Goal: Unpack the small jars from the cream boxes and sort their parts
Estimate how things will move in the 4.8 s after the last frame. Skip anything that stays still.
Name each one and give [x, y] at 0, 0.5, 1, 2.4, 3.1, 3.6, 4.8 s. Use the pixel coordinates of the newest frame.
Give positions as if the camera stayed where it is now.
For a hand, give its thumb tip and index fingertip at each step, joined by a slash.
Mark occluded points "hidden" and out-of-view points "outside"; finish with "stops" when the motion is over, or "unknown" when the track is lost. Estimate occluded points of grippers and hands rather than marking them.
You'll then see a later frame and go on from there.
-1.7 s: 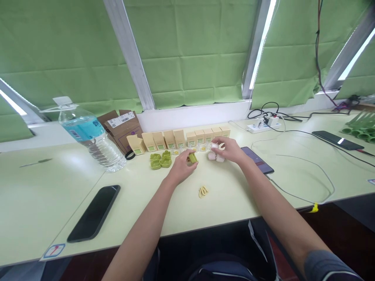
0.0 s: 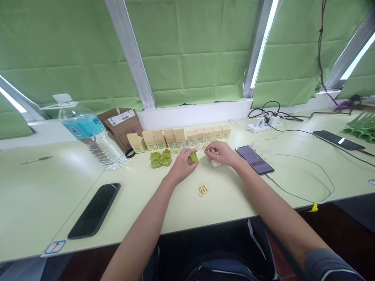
right hand: [206, 152]/[206, 154] [200, 156]/[196, 155] [197, 158]/[199, 161] [199, 155]/[199, 157] [197, 157]/[201, 160] [197, 155]/[199, 158] [200, 157]/[198, 158]

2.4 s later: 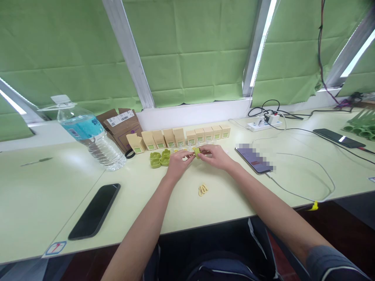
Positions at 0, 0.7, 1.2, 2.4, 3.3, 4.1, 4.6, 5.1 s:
small green jar holder: [197, 151] [196, 152] [196, 151] [197, 156] [197, 156] [196, 156] [196, 155] [189, 151]
left hand: [195, 156]/[195, 155] [196, 157]/[196, 158] [194, 157]/[195, 154] [198, 161]/[201, 150] [197, 162]/[201, 150] [197, 162]/[201, 151] [196, 161]/[199, 151] [188, 157]/[191, 147]

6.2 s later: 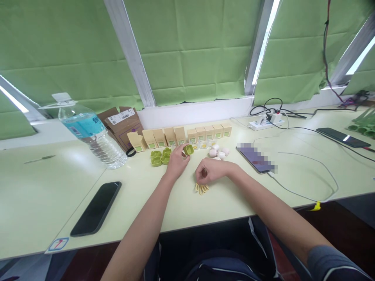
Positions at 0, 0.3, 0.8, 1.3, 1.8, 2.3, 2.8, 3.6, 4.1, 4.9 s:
small green jar holder: [189, 150] [189, 150] [191, 155] [193, 152] [192, 157] [171, 157] [163, 161] [162, 164] stops
left hand: [188, 156]/[190, 145] [188, 157]/[190, 146] [194, 160]/[191, 153] [196, 158]/[194, 148] [198, 160]/[201, 152] [181, 161]/[176, 159] [169, 171]/[167, 163] [166, 174]/[162, 168] [171, 156]/[164, 157] [194, 135]/[193, 131]
right hand: [203, 183]/[201, 186] [202, 183]/[202, 186] [199, 174]/[201, 178] [200, 157]/[196, 155] [199, 158]/[196, 160] [198, 157]/[195, 159] [198, 157]/[196, 160] [198, 158]/[196, 160] [198, 163]/[195, 166] [198, 167]/[195, 170]

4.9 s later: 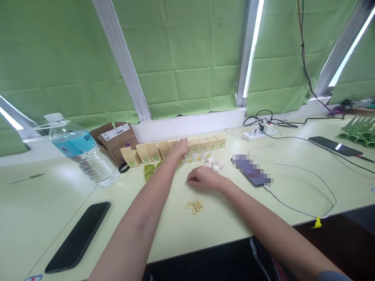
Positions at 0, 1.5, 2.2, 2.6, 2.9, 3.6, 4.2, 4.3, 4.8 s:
small cream box: [187, 148] [188, 166] [194, 165] stops
left hand: [189, 148]/[188, 145] [182, 160]/[182, 157] [188, 163]/[188, 160] [191, 167]/[187, 158] [188, 164]/[189, 159] [189, 168]/[188, 162] [190, 169]/[189, 163] [190, 169]/[189, 163] [188, 171]/[188, 160]
right hand: [193, 182]/[190, 186] [191, 166]/[193, 157] [189, 172]/[192, 158] [191, 174]/[192, 155] [192, 174]/[191, 156] [195, 173]/[189, 157] [196, 173]/[188, 158] [196, 174]/[188, 158] [193, 174]/[186, 160]

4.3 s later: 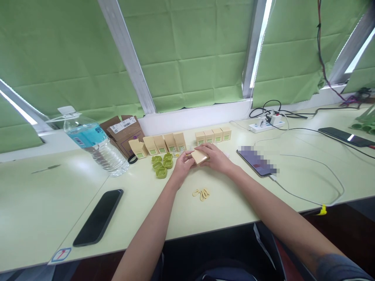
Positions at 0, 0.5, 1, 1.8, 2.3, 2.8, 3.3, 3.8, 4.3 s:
left hand: [196, 159]/[195, 153] [194, 160]/[193, 150] [194, 157]/[194, 148] [184, 151]/[185, 148] [178, 149]/[179, 144] [186, 151]/[188, 148] [202, 159]/[198, 151] [189, 151]/[193, 152] [190, 152]/[194, 155]
right hand: [202, 164]/[194, 149] [199, 163]/[192, 150] [198, 162]/[192, 149] [197, 162]/[197, 147] [198, 163]/[195, 150] [197, 161]/[197, 146] [198, 159]/[199, 147] [194, 164]/[193, 149] [195, 162]/[194, 152]

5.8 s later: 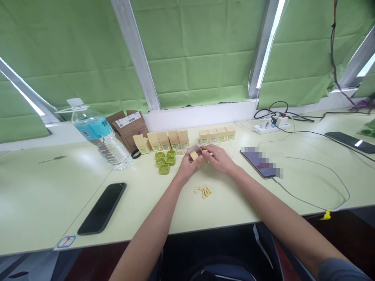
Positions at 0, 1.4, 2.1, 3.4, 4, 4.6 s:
green holder with white jar: hidden hidden hidden [205, 151] [207, 148] [217, 147]
left hand: [204, 155]/[201, 149] [197, 151]/[198, 149] [206, 158]/[201, 149] [208, 161]/[202, 157] [204, 159]/[198, 155] [200, 156]/[193, 151]
right hand: [203, 152]/[198, 149] [206, 153]/[197, 153] [206, 156]/[201, 157] [210, 145]/[206, 146] [212, 142]/[209, 143] [217, 137]/[218, 141]

